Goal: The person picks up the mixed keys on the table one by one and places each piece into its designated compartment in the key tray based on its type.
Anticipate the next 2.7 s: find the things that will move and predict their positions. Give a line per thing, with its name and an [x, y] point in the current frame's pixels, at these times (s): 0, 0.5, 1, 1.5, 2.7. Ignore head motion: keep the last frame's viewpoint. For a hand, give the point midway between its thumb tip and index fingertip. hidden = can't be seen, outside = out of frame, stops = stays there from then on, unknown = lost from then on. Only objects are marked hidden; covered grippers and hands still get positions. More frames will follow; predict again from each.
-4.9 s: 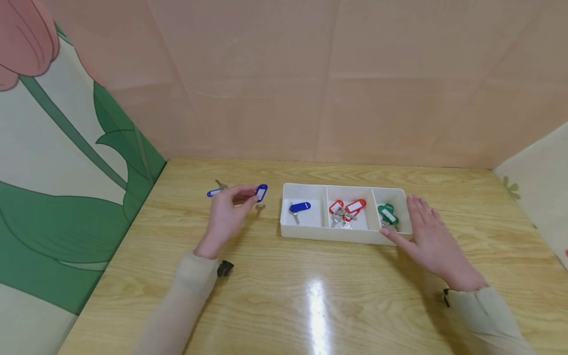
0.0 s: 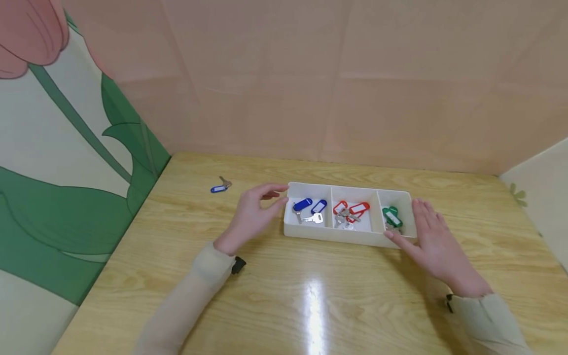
left hand: [297, 193] [278, 191] [259, 186] [245, 174] [233, 169]

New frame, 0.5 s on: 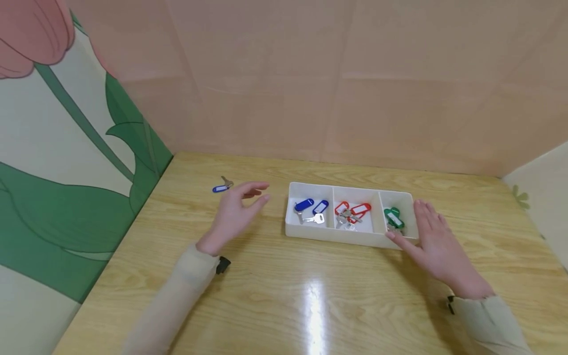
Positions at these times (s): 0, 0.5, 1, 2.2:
left hand: [279, 191] [261, 185] [247, 174] [235, 169]

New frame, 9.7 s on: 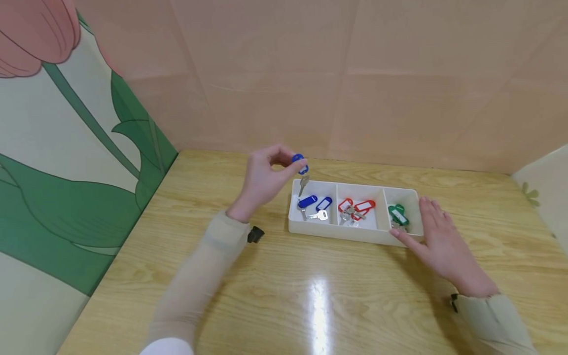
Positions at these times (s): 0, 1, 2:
key with blue tag: hidden [309, 186] [307, 206]

